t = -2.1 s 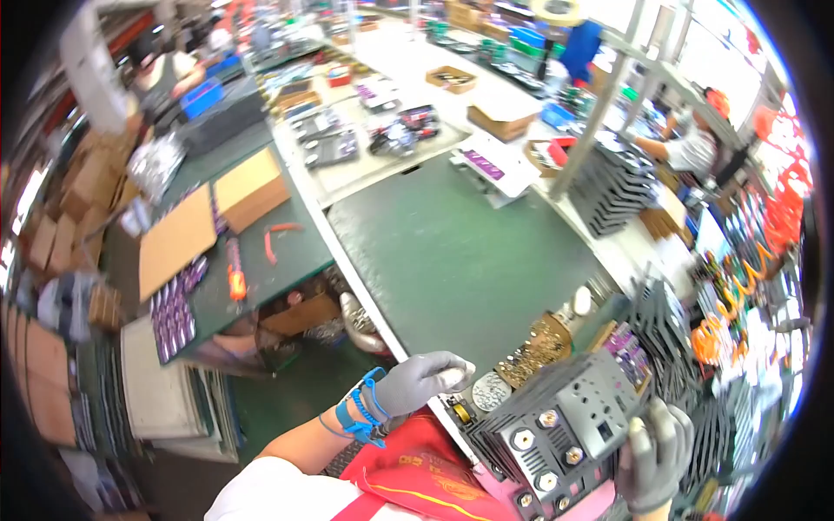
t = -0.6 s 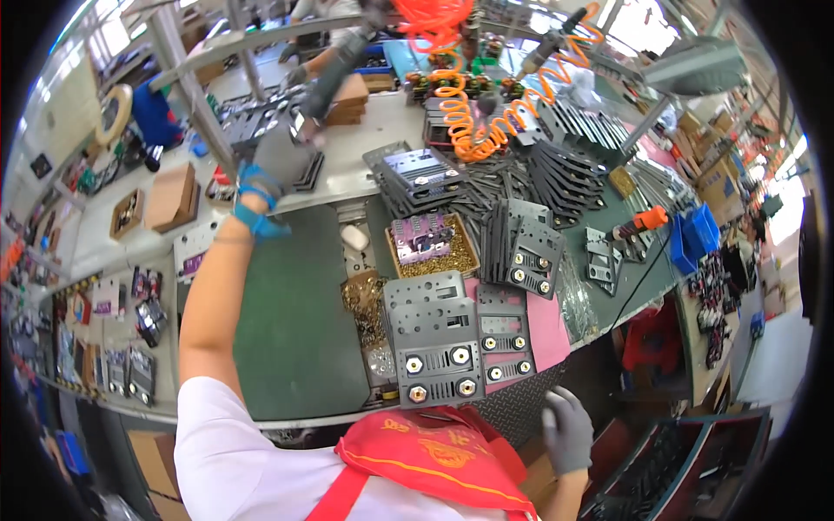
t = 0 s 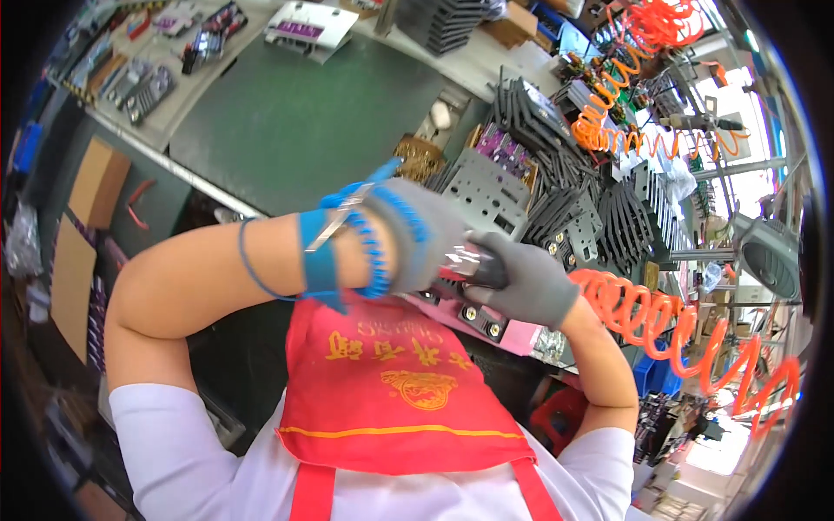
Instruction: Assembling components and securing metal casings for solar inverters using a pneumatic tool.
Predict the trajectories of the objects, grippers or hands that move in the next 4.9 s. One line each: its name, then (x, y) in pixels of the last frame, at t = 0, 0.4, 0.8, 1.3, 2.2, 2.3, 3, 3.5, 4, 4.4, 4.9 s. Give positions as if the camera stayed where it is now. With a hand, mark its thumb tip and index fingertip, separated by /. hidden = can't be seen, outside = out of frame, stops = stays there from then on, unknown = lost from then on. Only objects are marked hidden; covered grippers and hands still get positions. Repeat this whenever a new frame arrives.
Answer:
pneumatic ratchet wrench: (480, 266) (528, 326) (511, 327) (512, 319) (507, 298) (489, 291) (480, 316) (479, 329) (513, 300) (505, 306) (504, 309)
gray casing panel with two terminals: (485, 202) (485, 202) (485, 202) (485, 202) (485, 202) (485, 202) (471, 220) (473, 224) (313, 177) (338, 172) (338, 172)
left hand: (422, 279)/(426, 247) (470, 201)/(463, 169) (432, 205)/(427, 187) (428, 201)/(416, 203) (431, 198)/(422, 196) (436, 199)/(427, 200) (431, 221)/(425, 208) (436, 223)/(433, 197) (280, 155)/(278, 145) (435, 197)/(422, 185) (433, 202)/(423, 184)
right hand: (467, 285)/(469, 223) (529, 360)/(534, 338) (520, 357)/(525, 340) (523, 347)/(525, 330) (516, 329)/(516, 309) (503, 322)/(501, 303) (487, 339)/(489, 316) (484, 346)/(492, 326) (517, 331)/(524, 320) (513, 330)/(520, 316) (509, 334)/(516, 320)

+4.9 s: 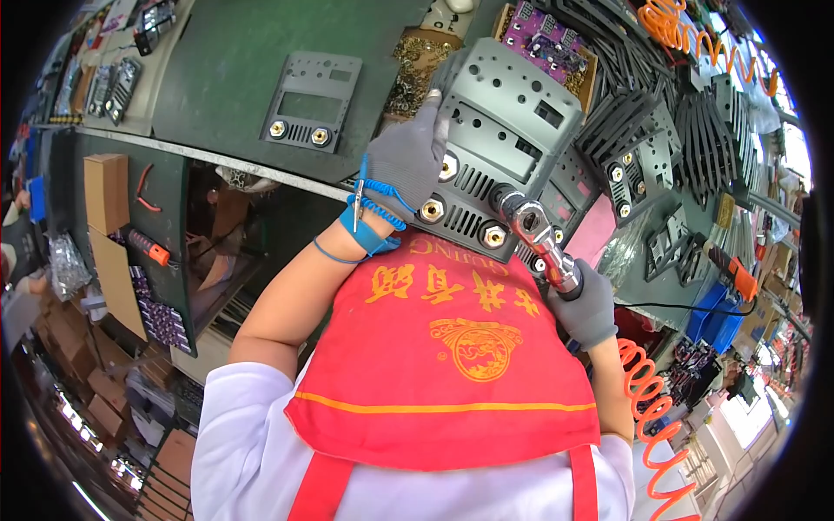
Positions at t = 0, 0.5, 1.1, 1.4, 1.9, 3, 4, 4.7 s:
pneumatic ratchet wrench: (550, 255) (527, 217) (521, 213) (518, 215) (541, 223) (548, 261) (542, 264) (509, 225)
gray casing panel with two terminals: (502, 130) (502, 130) (502, 130) (502, 130) (471, 83) (317, 61) stops
left hand: (447, 121)/(435, 95) (446, 115)/(441, 97) (448, 122)/(443, 101) (448, 123)/(440, 103) (394, 85)/(390, 52) (424, 140)/(412, 123) (429, 127)/(419, 107) (441, 128)/(430, 106)
right hand: (551, 290)/(563, 271) (537, 259)/(546, 233) (530, 254)/(536, 225) (528, 258)/(535, 230) (530, 271)/(540, 247) (549, 295)/(561, 279) (538, 295)/(550, 278) (526, 259)/(525, 234)

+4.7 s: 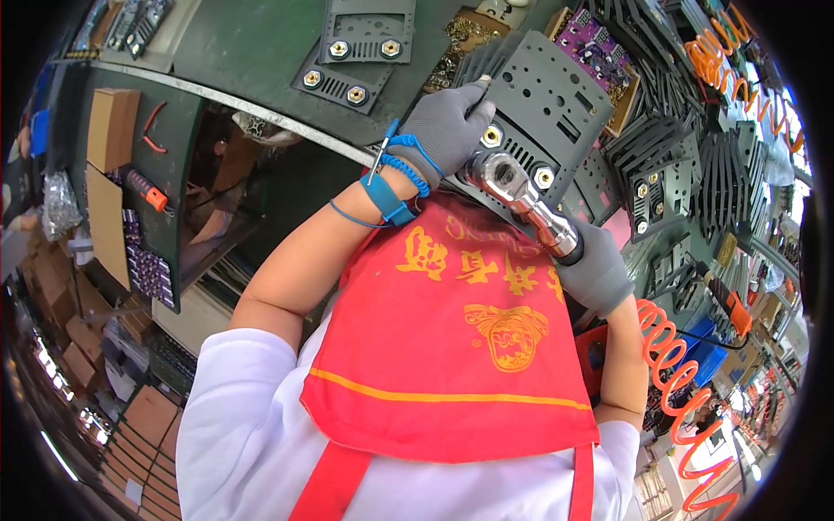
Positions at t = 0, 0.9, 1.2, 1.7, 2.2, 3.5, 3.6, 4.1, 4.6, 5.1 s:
pneumatic ratchet wrench: (541, 218) (541, 231) (570, 239) (581, 239) (576, 244) (595, 255) (594, 256) (586, 253) (585, 253) (563, 234)
gray casing panel with two terminals: (532, 128) (533, 126) (372, 8) (378, 44) (367, 31) (346, 48) (347, 49) (353, 43) stops
gray casing panel with two terminals: hidden hidden (561, 124) (561, 124) (561, 124) (561, 124) (561, 124) (568, 129) (557, 111) (535, 102)
left hand: (494, 107)/(483, 84) (495, 108)/(487, 84) (426, 71)/(418, 57) (337, 70)/(368, 49) (404, 64)/(404, 49) (281, 58)/(279, 54) (281, 67)/(278, 65) (516, 74)/(511, 57) (512, 86)/(507, 71) (492, 81)/(483, 82)
right hand: (553, 255)/(554, 230) (544, 262)/(552, 240) (560, 270)/(570, 252) (562, 276)/(570, 263) (555, 278)/(563, 267) (558, 287)/(562, 274) (559, 287)/(561, 274) (556, 283)/(560, 272) (556, 285)/(562, 269) (548, 265)/(558, 250)

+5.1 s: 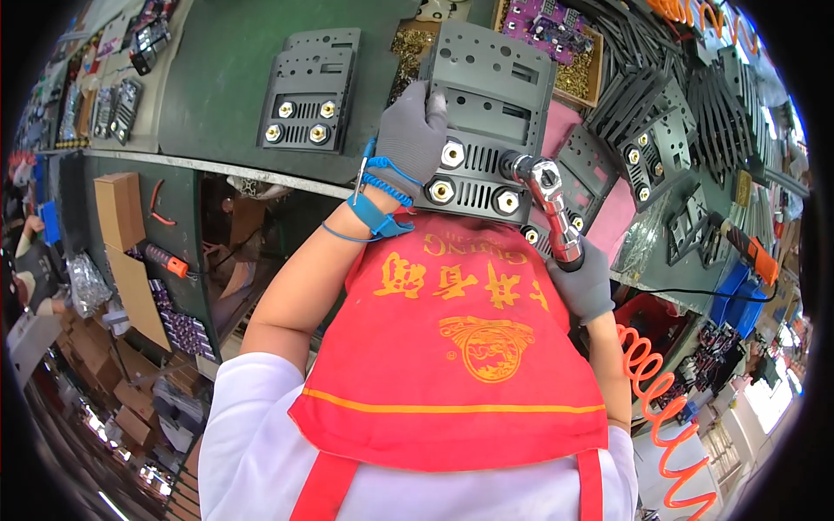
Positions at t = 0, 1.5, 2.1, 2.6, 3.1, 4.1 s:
pneumatic ratchet wrench: (559, 224) (528, 202) (531, 212) (562, 222) (559, 251) (552, 245)
gray casing panel with two terminals: (485, 107) (485, 107) (483, 106) (304, 66) stops
left hand: (441, 94)/(436, 96) (448, 90)/(442, 98) (450, 92)/(443, 101) (264, 69)/(265, 69) (300, 71)/(288, 64) (434, 137)/(420, 122)
right hand: (550, 259)/(559, 241) (525, 246)/(532, 221) (523, 248)/(530, 221) (554, 266)/(562, 247) (558, 286)/(570, 271) (557, 272)/(565, 256)

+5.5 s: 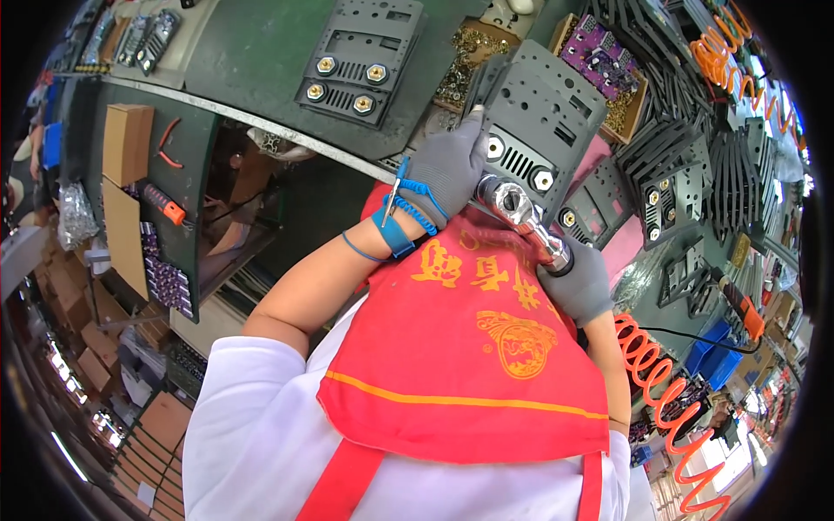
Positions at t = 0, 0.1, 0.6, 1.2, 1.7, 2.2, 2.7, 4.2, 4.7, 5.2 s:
pneumatic ratchet wrench: (540, 234) (537, 238) (563, 240) (577, 233) (569, 236) (569, 233) (536, 192) (581, 227) (578, 250) (560, 252)
gray casing panel with two terminals: (534, 133) (535, 132) (357, 48) (363, 52) (363, 52) (363, 52) (363, 52) (363, 52) hidden hidden
gray casing panel with two terminals: hidden hidden (539, 117) (539, 117) (539, 117) (539, 117) (539, 117) (379, 19) (366, 36) (366, 30)
left hand: (486, 138)/(476, 112) (487, 139)/(477, 111) (307, 50)/(305, 38) (483, 105)/(471, 82) (487, 111)/(479, 88) (488, 112)/(482, 90) (489, 108)/(484, 85) (334, 16)/(332, 6) (313, 37)/(311, 26) (476, 135)/(467, 102)
right hand: (541, 267)/(550, 250) (540, 268)/(549, 250) (558, 276)/(567, 256) (565, 270)/(576, 258) (562, 264)/(570, 252) (560, 263)/(569, 255) (547, 232)/(555, 217) (570, 262)/(580, 247) (566, 285)/(576, 276) (562, 281)/(575, 268)

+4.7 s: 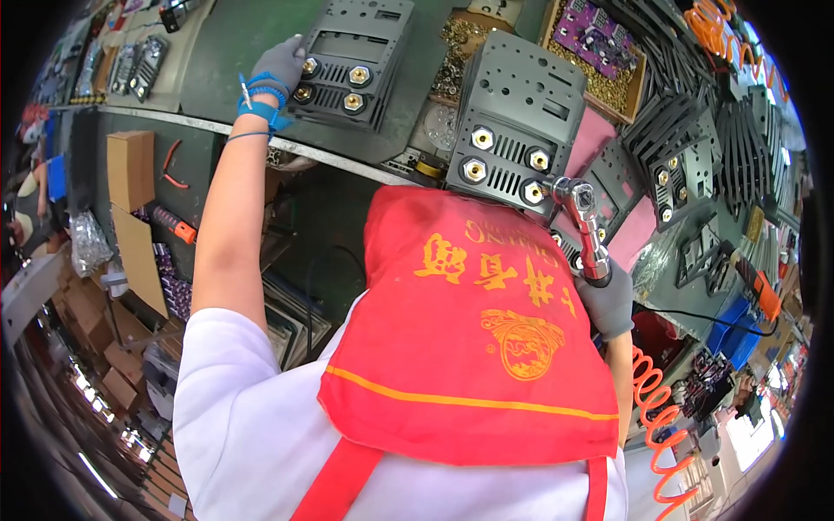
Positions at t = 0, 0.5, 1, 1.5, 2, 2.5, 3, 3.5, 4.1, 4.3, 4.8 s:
pneumatic ratchet wrench: (589, 238) (571, 241) (573, 239) (560, 221) (543, 208) (539, 219) (575, 215) (590, 225) (573, 213) stops
gray casing panel with two terminals: (519, 126) (519, 126) (519, 126) (519, 126) (519, 126) (519, 126) (349, 44) (346, 50) stops
left hand: (301, 46)/(298, 35) (475, 129)/(463, 96) (472, 131)/(462, 107) (469, 123)/(458, 106) (480, 122)/(469, 107) (481, 131)/(470, 111) (300, 36)/(300, 25) (292, 59)/(299, 37) (483, 97)/(468, 73) (481, 103)/(473, 87) (480, 107)/(471, 83)
right hand: (579, 275)/(589, 265) (575, 270)/(587, 257) (574, 267)/(582, 259) (570, 254)/(577, 232) (553, 240)/(558, 223) (544, 243)/(552, 231) (569, 253)/(578, 232) (580, 263)/(589, 255) (572, 247)/(584, 236) stops

